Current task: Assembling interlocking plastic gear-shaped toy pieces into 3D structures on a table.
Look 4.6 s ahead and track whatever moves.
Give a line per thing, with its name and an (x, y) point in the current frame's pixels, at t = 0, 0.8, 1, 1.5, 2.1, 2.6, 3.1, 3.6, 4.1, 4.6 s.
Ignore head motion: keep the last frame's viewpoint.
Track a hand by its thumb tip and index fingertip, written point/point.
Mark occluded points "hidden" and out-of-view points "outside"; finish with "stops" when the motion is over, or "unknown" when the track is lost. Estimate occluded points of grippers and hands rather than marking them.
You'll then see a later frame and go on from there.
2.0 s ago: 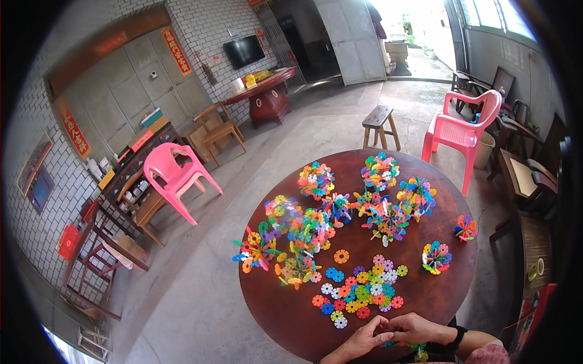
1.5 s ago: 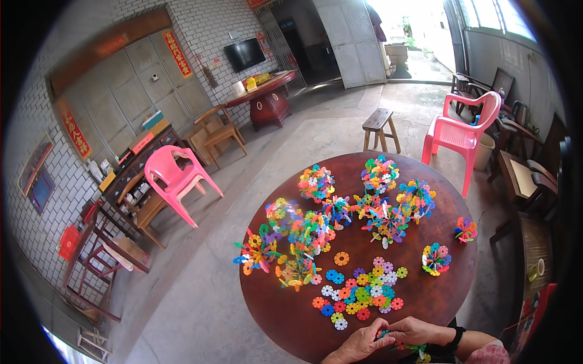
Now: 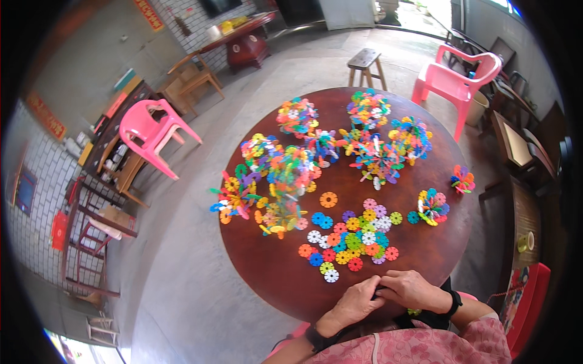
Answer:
chain of interlocked gear pieces: (412, 309) (423, 303) (415, 302) (414, 306) (411, 308) (401, 297) (391, 285) (352, 281) (362, 269) (363, 270)
black gear piece: hidden hidden (391, 279) (391, 281) (382, 286) (389, 255) (399, 254) (408, 253) stops
left hand: (383, 296)/(379, 283) (388, 295)/(390, 303) (386, 273)/(389, 280) (395, 290)/(388, 283) (380, 288)/(386, 291) (348, 264)/(332, 239) (378, 281)/(382, 262) (350, 265)/(349, 252) (370, 275)/(372, 278) (374, 276)/(371, 283)
right hand: (379, 293)/(382, 285) (400, 285)/(400, 295) (394, 276)/(395, 285) (391, 282)/(391, 289) (385, 283)/(382, 290) (387, 256)/(382, 263) (403, 238)/(394, 234) (376, 284)/(374, 278) (369, 291)/(371, 284) (373, 295)/(376, 290)

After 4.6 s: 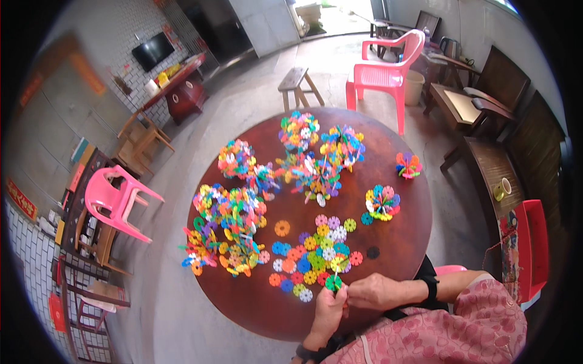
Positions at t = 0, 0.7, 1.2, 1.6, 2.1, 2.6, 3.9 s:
left hand: (345, 283)/(346, 290) (340, 281)/(338, 272) (342, 284)/(342, 289) (300, 277)/(291, 275) (331, 289)/(328, 272) (330, 291)/(333, 284) (359, 313)/(361, 308)
right hand: (351, 301)/(351, 295) (351, 284)/(355, 280) (348, 292)/(350, 296) (353, 272)/(350, 269) (356, 259)/(352, 248) (352, 279)/(343, 267) (357, 308)/(361, 303)

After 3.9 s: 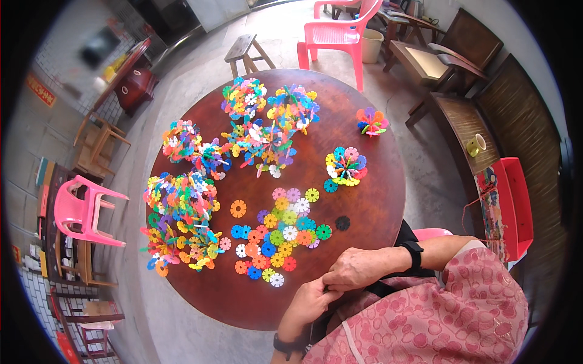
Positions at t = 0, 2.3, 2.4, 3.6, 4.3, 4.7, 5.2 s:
chain of interlocked gear pieces: hidden (313, 277) (313, 277) (343, 305) (307, 268) (323, 274) (331, 276)
left hand: (339, 290)/(340, 284) (328, 276)/(317, 253) (330, 277)/(316, 251) (346, 310)/(345, 316) (314, 264)/(313, 250) (334, 269)/(334, 250) (351, 282)/(336, 261)
right hand: (335, 287)/(339, 280) (334, 246)/(323, 233) (334, 245)/(323, 231) (344, 305)/(352, 298) (331, 258)/(319, 241) (334, 279)/(333, 269) (338, 280)/(344, 273)

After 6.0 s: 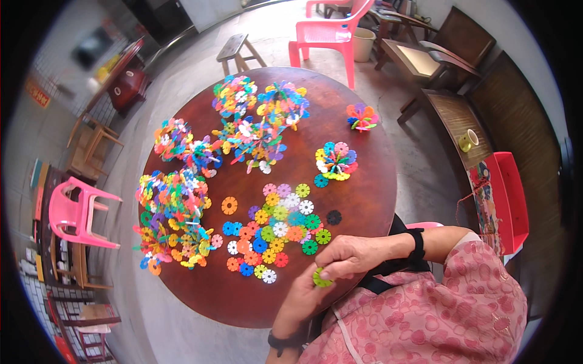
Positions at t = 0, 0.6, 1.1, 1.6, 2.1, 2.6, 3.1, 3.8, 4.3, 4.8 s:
small multicolored gear ball: (336, 161) (336, 161) (336, 161) (336, 161) (336, 161) (336, 161) (332, 167) (318, 193) (327, 163) (367, 148)
chain of interlocked gear pieces: (322, 277) (308, 267) (322, 278) (339, 289) hidden hidden hidden hidden hidden hidden
left hand: (333, 275)/(333, 267) (317, 266)/(305, 243) (336, 286)/(330, 250) (327, 295)/(333, 261) (278, 253)/(258, 232) (276, 253)/(237, 225) (275, 215)/(247, 192) (254, 230)/(229, 210) (220, 249)/(219, 218) (38, 236)/(45, 209)
right hand: (323, 275)/(338, 274) (326, 229)/(323, 218) (327, 286)/(333, 277) (331, 289)/(334, 285) (325, 228)/(314, 216) (357, 175)/(338, 147) (347, 178)/(339, 163) (350, 199)/(332, 181) (373, 178)/(348, 138) (406, 159)/(381, 125)

